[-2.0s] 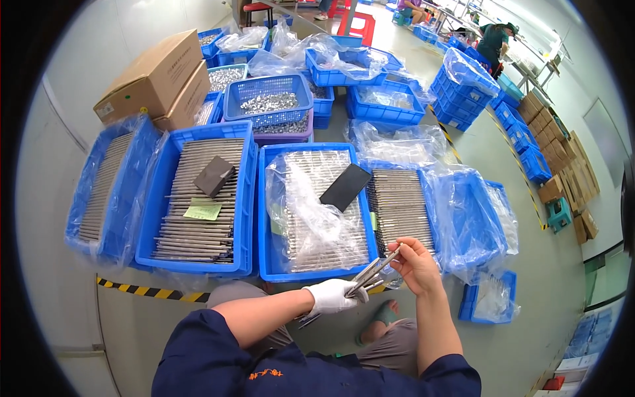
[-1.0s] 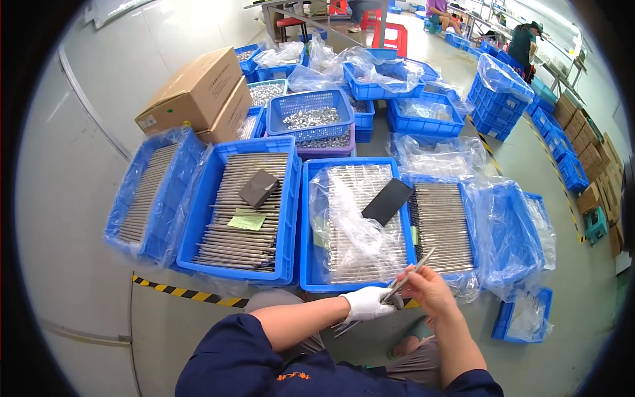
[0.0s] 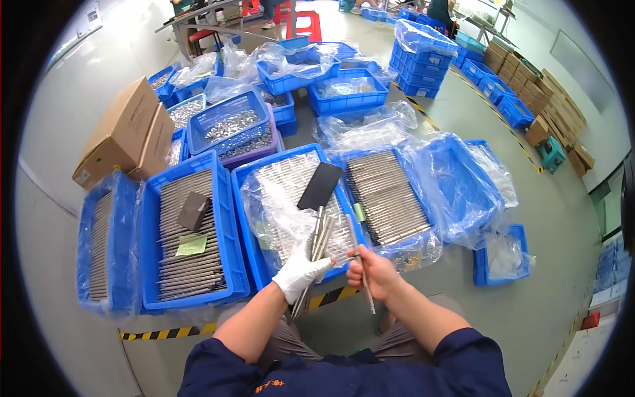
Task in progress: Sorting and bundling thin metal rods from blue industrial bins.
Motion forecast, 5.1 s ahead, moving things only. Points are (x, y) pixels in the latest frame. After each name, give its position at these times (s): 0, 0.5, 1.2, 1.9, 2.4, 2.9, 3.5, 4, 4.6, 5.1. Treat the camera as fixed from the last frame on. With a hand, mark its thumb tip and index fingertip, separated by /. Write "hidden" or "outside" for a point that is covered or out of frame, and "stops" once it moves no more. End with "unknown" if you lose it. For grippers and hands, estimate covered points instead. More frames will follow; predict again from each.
bundle of thin metal rods: (314, 260) (309, 266) (301, 227) (311, 242) (170, 254) (66, 272) (73, 247) (102, 208) (108, 204) (109, 203)
left hand: (335, 261)/(327, 238) (329, 263)/(327, 266) (288, 208)/(293, 212) (326, 244)/(328, 250) (192, 254)/(193, 255) (74, 277)/(72, 275) (70, 249)/(72, 249) (97, 212)/(99, 209) (103, 207)/(107, 199) (103, 210)/(108, 197)
right hand: (360, 246)/(350, 255) (332, 270)/(324, 282) (353, 258)/(343, 258) (351, 257)/(336, 250) (456, 263)/(449, 259) (431, 284)/(427, 281) (414, 266)/(412, 263) (427, 267)/(426, 263) (430, 266)/(429, 264) (432, 266)/(431, 264)

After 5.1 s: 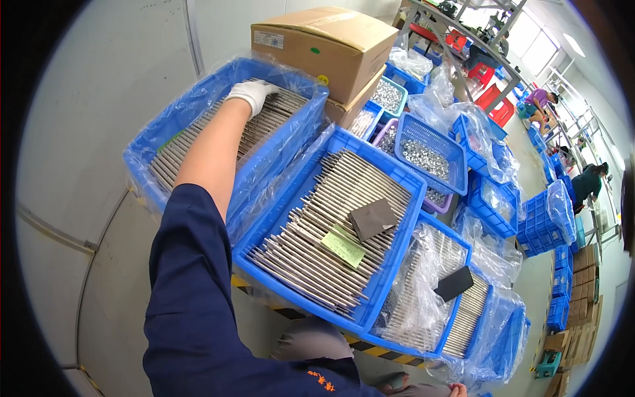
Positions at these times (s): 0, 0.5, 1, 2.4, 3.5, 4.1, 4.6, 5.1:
left hand: (260, 94)/(276, 89) (253, 101)/(262, 101) (281, 105)/(274, 86) (267, 78)/(272, 89) (368, 378)/(366, 369) (388, 380)/(387, 371) (398, 379)/(400, 371) (405, 380)/(405, 372)
right hand: (458, 387)/(455, 385) (457, 387)/(456, 384) (458, 386)/(455, 383) (453, 396)/(450, 393) outside/(423, 396) outside outside outside

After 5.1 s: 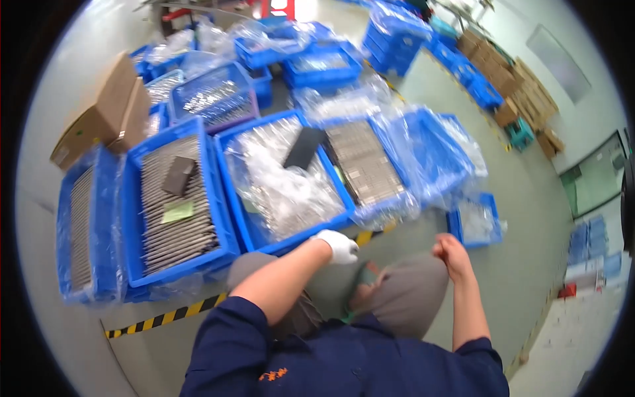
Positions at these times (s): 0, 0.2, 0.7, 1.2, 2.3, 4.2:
bundle of thin metal rods: hidden hidden hidden hidden (352, 154) (331, 182)
left hand: (355, 259)/(354, 252) (355, 265)/(356, 257) (364, 167)/(359, 157) (343, 161)/(342, 151) (345, 161)/(344, 151) (335, 201)/(340, 202)
right hand: (443, 241)/(437, 238) (422, 222)/(414, 219) (400, 226)/(392, 224) (403, 225)/(394, 224) (397, 226)/(388, 226) (365, 236)/(358, 224)

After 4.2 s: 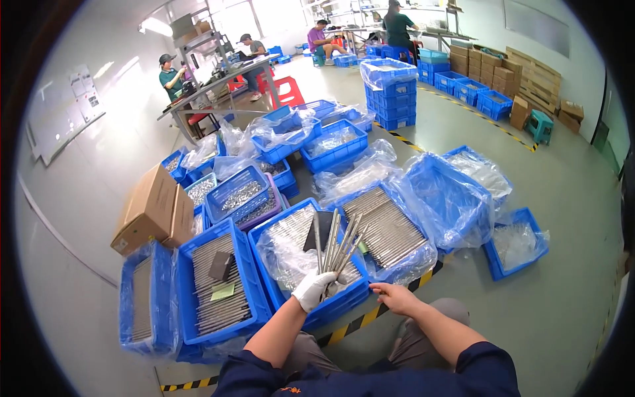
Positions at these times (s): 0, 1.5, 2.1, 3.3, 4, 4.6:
bundle of thin metal rods: (330, 258) (321, 265) (315, 264) (304, 260) (317, 273) (319, 269)
left hand: (336, 273)/(342, 273) (331, 285)/(335, 280) (325, 281)/(328, 279) (313, 272)/(320, 271) (326, 288)/(328, 290) (329, 282)/(332, 278)
right hand: (380, 297)/(372, 287) (362, 236)/(362, 224) (333, 275)/(331, 271) (336, 337)/(334, 340) (369, 237)/(364, 237) (336, 274)/(334, 272)

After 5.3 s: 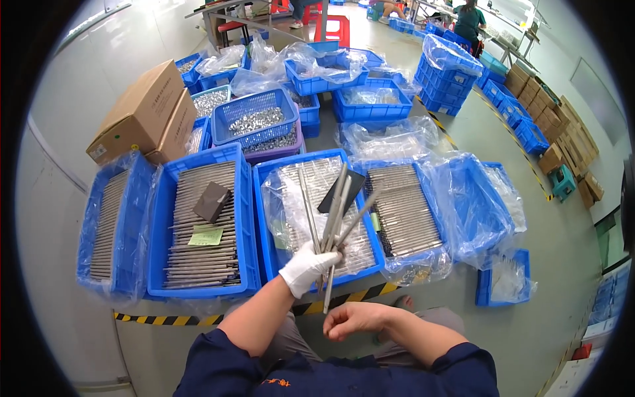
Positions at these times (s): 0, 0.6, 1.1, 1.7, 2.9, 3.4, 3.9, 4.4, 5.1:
bundle of thin metal rods: (329, 236) (343, 253) (336, 247) (340, 248) (350, 270) (349, 270) (348, 269) (346, 261) (326, 243)
left hand: (341, 255)/(344, 245) (355, 273)/(354, 269) (353, 259)/(353, 261) (358, 265)/(363, 260) (360, 284)/(351, 294) (359, 282)/(351, 291) (363, 284)/(358, 286) (362, 276)/(361, 280) (347, 260)/(350, 245)
right hand: (330, 336)/(326, 336) (421, 232)/(416, 226) (373, 252)/(373, 245) (360, 281)/(353, 285) (397, 251)/(393, 244) (390, 246)/(389, 241) (379, 262)/(377, 254) (376, 258)/(373, 250) (339, 306)/(330, 308)

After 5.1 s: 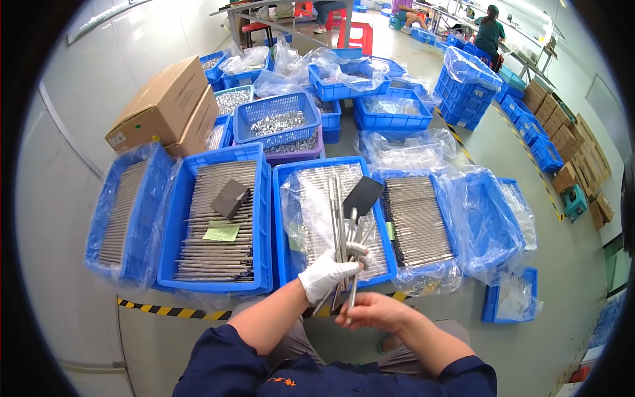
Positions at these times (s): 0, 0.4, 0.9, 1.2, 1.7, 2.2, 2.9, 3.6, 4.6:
bundle of thin metal rods: (342, 248) (354, 274) (361, 289) (357, 288) (346, 262) (337, 255) (371, 293) (358, 293) (336, 263)
left hand: (361, 266)/(365, 252) (371, 288)/(371, 284) (376, 299)/(368, 302) (375, 290)/(369, 293) (363, 262)/(365, 261) (351, 255)/(351, 241) (369, 311)/(378, 310) (369, 304)/(371, 298) (352, 252)/(351, 256)
right hand: (349, 310)/(340, 312) (413, 246)/(408, 245) (423, 247)/(419, 243) (379, 278)/(375, 273) (399, 255)/(393, 256) (339, 326)/(335, 328) (428, 249)/(420, 245) (370, 278)/(367, 273) (348, 302)/(340, 307)

